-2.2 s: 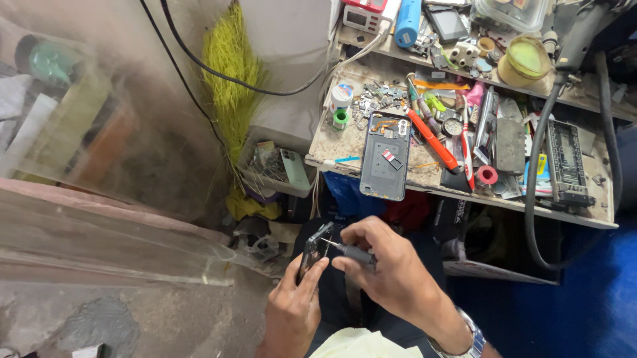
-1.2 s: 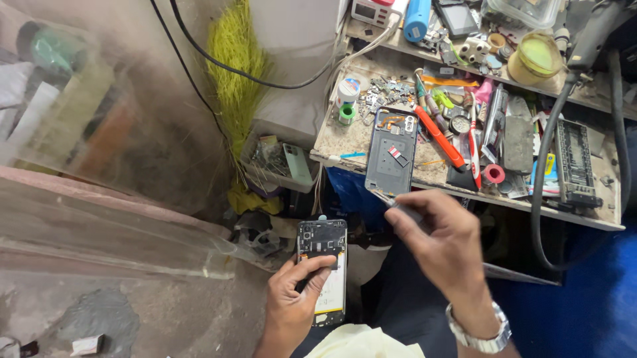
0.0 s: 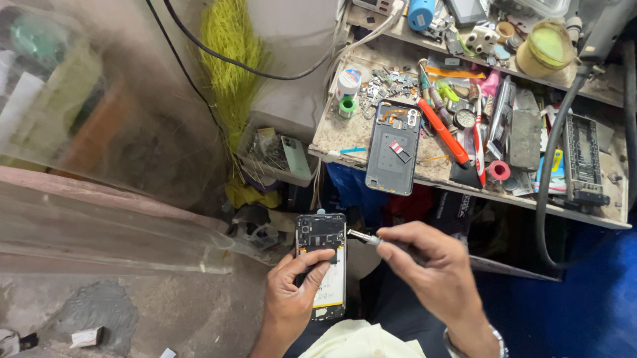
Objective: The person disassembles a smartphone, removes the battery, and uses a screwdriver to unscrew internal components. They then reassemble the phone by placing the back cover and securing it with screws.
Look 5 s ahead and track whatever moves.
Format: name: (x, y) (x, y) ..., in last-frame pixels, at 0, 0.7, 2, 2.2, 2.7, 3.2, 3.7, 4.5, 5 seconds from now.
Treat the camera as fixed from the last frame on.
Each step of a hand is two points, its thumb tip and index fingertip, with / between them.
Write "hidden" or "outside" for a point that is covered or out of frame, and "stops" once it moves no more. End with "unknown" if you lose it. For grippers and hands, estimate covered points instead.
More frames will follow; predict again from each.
opened smartphone body: (321, 266) (327, 267) (327, 269) (326, 269) (325, 266) (327, 261) (323, 248) stops
small precision screwdriver: (386, 244) (369, 270) (371, 274) (373, 273) (372, 263) (353, 256) (343, 251) (354, 254) (352, 254)
right hand: (382, 250)/(382, 235) (364, 273)/(358, 263) (360, 284)/(358, 267) (361, 281)/(360, 263) (360, 268)/(361, 249) (344, 261)/(343, 244) (340, 257)/(348, 240) (340, 256)/(345, 239) (338, 259)/(343, 239)

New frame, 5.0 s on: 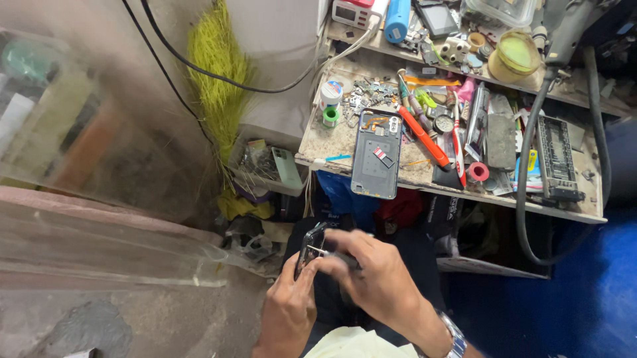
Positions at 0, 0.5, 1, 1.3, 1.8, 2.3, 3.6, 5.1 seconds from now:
opened smartphone body: (311, 251) (312, 249) (312, 248) (310, 248) (288, 263) (274, 268) (272, 269) (263, 272)
small precision screwdriver: (340, 258) (341, 256) (337, 254) (335, 253) (406, 151) (382, 140) (399, 153) (425, 141)
SIM tray with red card: (383, 157) (383, 157) (383, 157) (383, 157) (383, 157) hidden (382, 152) (327, 157)
left hand: (309, 275)/(316, 255) (310, 277)/(317, 255) (310, 277)/(316, 256) (310, 274)/(317, 255) (296, 272)/(298, 259) (284, 277)/(285, 264) (282, 276)/(283, 262) (277, 274)/(277, 261)
right hand: (326, 263)/(331, 243) (326, 259)/(331, 244) (328, 256)/(333, 248) (326, 257)/(330, 244) (387, 152)/(393, 143) (375, 142)/(381, 137) (381, 159)/(395, 150) (406, 144)/(417, 143)

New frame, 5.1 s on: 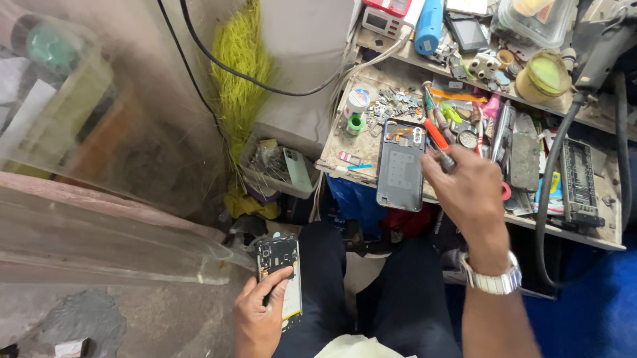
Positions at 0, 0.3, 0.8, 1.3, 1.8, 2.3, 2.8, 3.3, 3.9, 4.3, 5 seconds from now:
opened smartphone body: (280, 281) (292, 279) (298, 293) (374, 353) (399, 336) (401, 328) stops
small precision screwdriver: (444, 158) (452, 199) (457, 204) (493, 329) (497, 342) (489, 339) (458, 341) (454, 329) (458, 334) (453, 352) outside
blue phone back cover: (401, 165) (401, 165) (415, 164) (444, 291) (458, 304) (448, 299) (414, 302) (410, 304) (409, 300) (406, 311) (393, 332)
left hand: (286, 282)/(286, 268) (290, 274)/(290, 261) (294, 271)/(297, 260) (341, 304)/(307, 264) (359, 302)/(346, 287) (356, 333)/(348, 310) (380, 291)/(370, 264) (386, 277)/(386, 271) (367, 281)/(370, 270) (359, 284)/(361, 274) (359, 299)/(359, 276)
right hand: (425, 159)/(435, 159) (426, 188)/(434, 192) (428, 197)/(436, 183) (463, 325)/(463, 298) (471, 335)/(471, 310) (461, 334)/(465, 309) (434, 333)/(438, 311) (428, 327)/(426, 305) (430, 329)/(432, 304) (434, 335)/(445, 332) (422, 350)/(430, 357)

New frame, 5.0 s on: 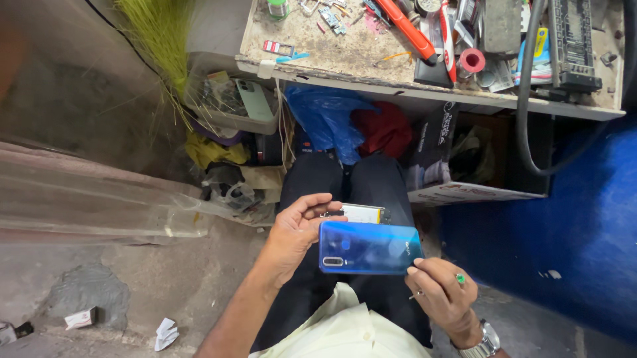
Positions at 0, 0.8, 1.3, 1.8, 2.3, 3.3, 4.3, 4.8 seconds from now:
opened smartphone body: (353, 214) (353, 214) (338, 220) (322, 216) (319, 212) (311, 212) (311, 224) (313, 224)
small precision screwdriver: (418, 292) (414, 286) (361, 223) (355, 217) (351, 211) (339, 216) (346, 241) (342, 244)
blue phone back cover: (369, 249) (364, 247) (346, 250) (346, 250) (346, 250) (346, 250) (333, 262) (334, 263)
left hand: (329, 220)/(330, 198) (331, 218)/(333, 185) (331, 221)/(322, 161) (318, 213)/(317, 170) (321, 227)/(313, 214) (316, 210)/(309, 204) (325, 230)/(329, 218) (328, 234)/(324, 217)
right hand: (407, 265)/(413, 269) (400, 277)/(406, 265) (355, 228)/(348, 211) (348, 223)/(346, 212) (342, 213)/(341, 206) (333, 218)/(332, 208) (343, 239)/(338, 222) (338, 240)/(339, 226)

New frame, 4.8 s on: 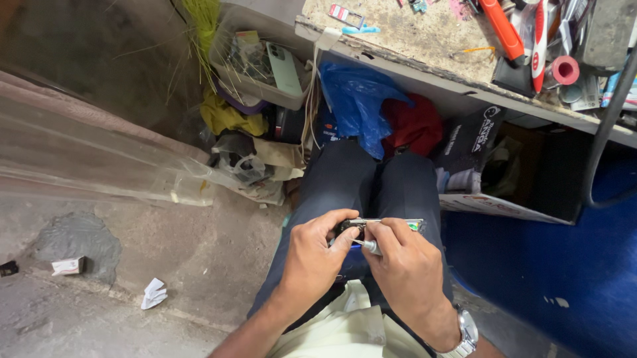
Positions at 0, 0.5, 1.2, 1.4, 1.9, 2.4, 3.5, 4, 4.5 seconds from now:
small precision screwdriver: (370, 246) (374, 247) (373, 241) (376, 239) (380, 237) (389, 248) (448, 194) (447, 53) (401, 204)
tiny metal connector bracket: hidden hidden hidden hidden hidden hidden (415, 183) (424, 51) (423, 57)
left hand: (355, 231)/(352, 213) (355, 232)/(352, 213) (353, 225)/(352, 209) (351, 223)/(353, 211) (345, 224)/(351, 213) (322, 227)/(343, 212) (334, 232)/(330, 222) (333, 234)/(328, 231) (334, 239)/(328, 231)
right hand: (365, 240)/(371, 226) (367, 239)/(372, 225) (365, 238)/(366, 223) (365, 235)/(367, 221) (367, 235)/(367, 222) (373, 252)/(376, 239) (420, 189)/(426, 182) (429, 48)/(439, 45) (384, 213)/(386, 198)

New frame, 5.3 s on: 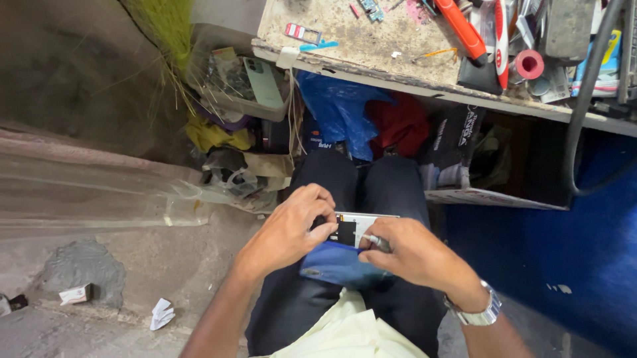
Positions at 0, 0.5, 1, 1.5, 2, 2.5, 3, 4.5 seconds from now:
opened smartphone body: (352, 229) (341, 218) (335, 216) (353, 229) (354, 232) (355, 234) (352, 231) (367, 244)
small precision screwdriver: (378, 242) (357, 214) (362, 214) (358, 201) (350, 198) (347, 198) (346, 198) (439, 63)
tiny metal connector bracket: (396, 55) (396, 55) (396, 55) (396, 55) (396, 55) (396, 55) (396, 55) (411, 70)
left hand: (334, 227)/(327, 222) (330, 220)/(329, 216) (329, 227)/(325, 223) (323, 218)/(320, 220) (324, 215)/(317, 217) (323, 221)/(315, 220) (333, 244)/(327, 224) (346, 260)/(341, 234)
right hand: (365, 261)/(366, 246) (340, 226)/(339, 220) (343, 221)/(341, 222) (344, 212)/(344, 206) (336, 215)/(347, 214) (338, 216)/(349, 211) (336, 216)/(347, 212) (414, 71)/(424, 61)

